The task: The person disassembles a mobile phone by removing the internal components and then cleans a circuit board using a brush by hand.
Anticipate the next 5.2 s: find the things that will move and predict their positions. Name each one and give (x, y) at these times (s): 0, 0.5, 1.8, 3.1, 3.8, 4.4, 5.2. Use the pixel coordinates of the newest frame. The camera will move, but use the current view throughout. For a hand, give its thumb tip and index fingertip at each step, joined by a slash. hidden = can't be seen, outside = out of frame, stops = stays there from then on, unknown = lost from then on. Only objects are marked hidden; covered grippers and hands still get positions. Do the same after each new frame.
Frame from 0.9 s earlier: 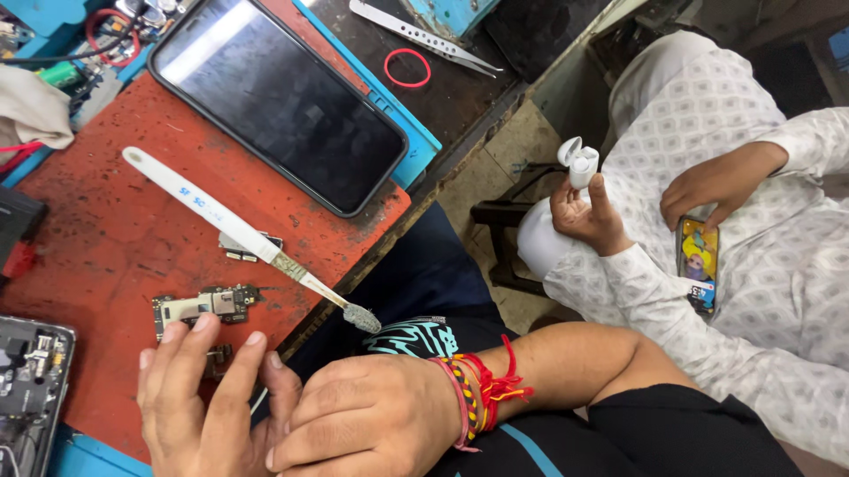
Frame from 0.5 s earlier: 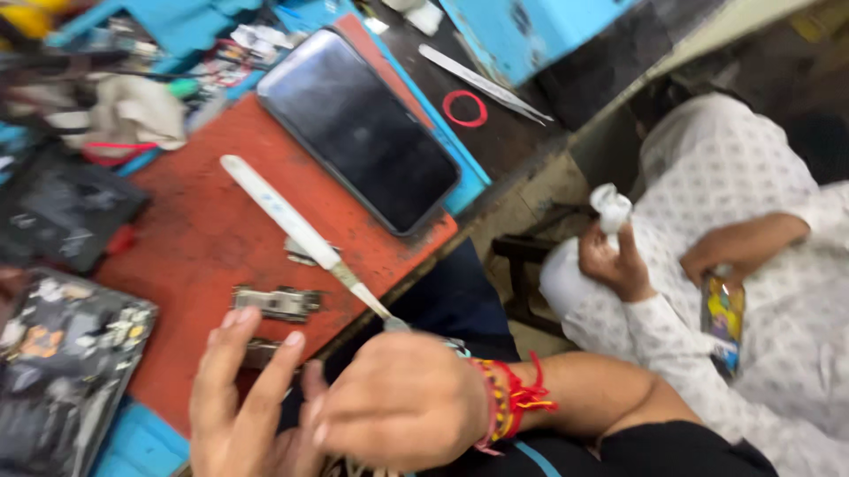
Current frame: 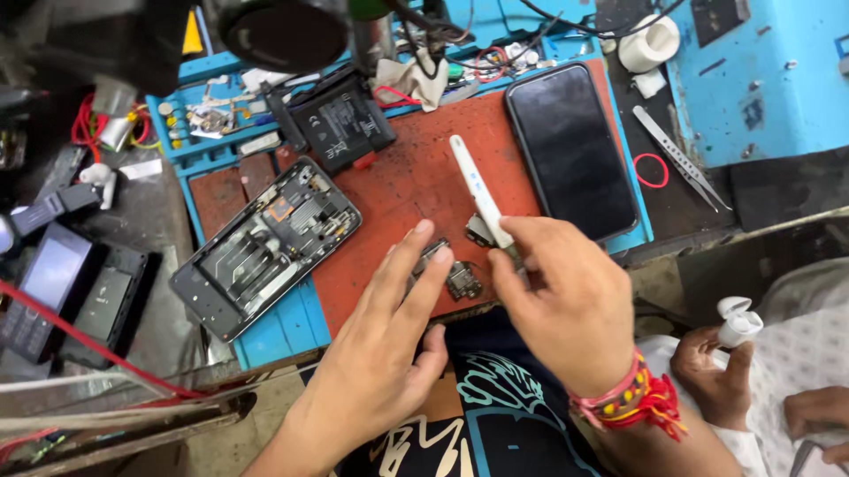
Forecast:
white toothbrush: (491, 216) (622, 353) (502, 312) (531, 341) (525, 332) (534, 319) (520, 318)
phone circuit board: (448, 268) (445, 256) (437, 259) (458, 262) (463, 257) (467, 263) (453, 271)
left hand: (437, 333)/(447, 250) (440, 322)/(430, 263) (433, 318)/(418, 260) (468, 301)/(436, 228) (465, 300)/(446, 230) (463, 305)/(451, 226) (458, 311)/(440, 228)
right hand: (496, 254)/(508, 222) (582, 364)/(593, 333) (510, 362)/(494, 297) (525, 369)/(529, 315) (519, 369)/(520, 313) (535, 356)/(528, 295) (532, 357)/(513, 299)

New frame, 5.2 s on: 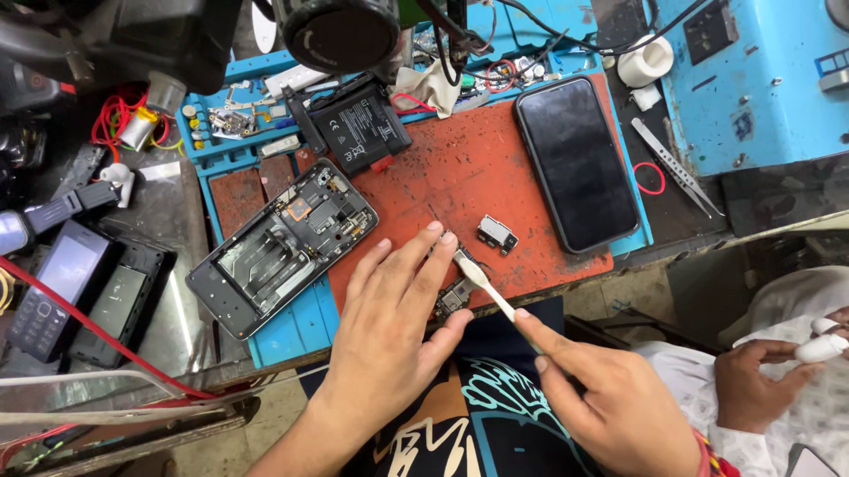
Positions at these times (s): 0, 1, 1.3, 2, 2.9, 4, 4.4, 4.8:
white toothbrush: (524, 326) (535, 309) (527, 297) (524, 291) (537, 304) (541, 314) (520, 310) (520, 308)
right hand: (536, 365)/(517, 308) (549, 349)/(526, 288) (540, 334)/(520, 277) (542, 337)/(523, 276) (550, 348)/(528, 282) (555, 359)/(528, 291) (537, 350)/(512, 288) (538, 352)/(507, 286)

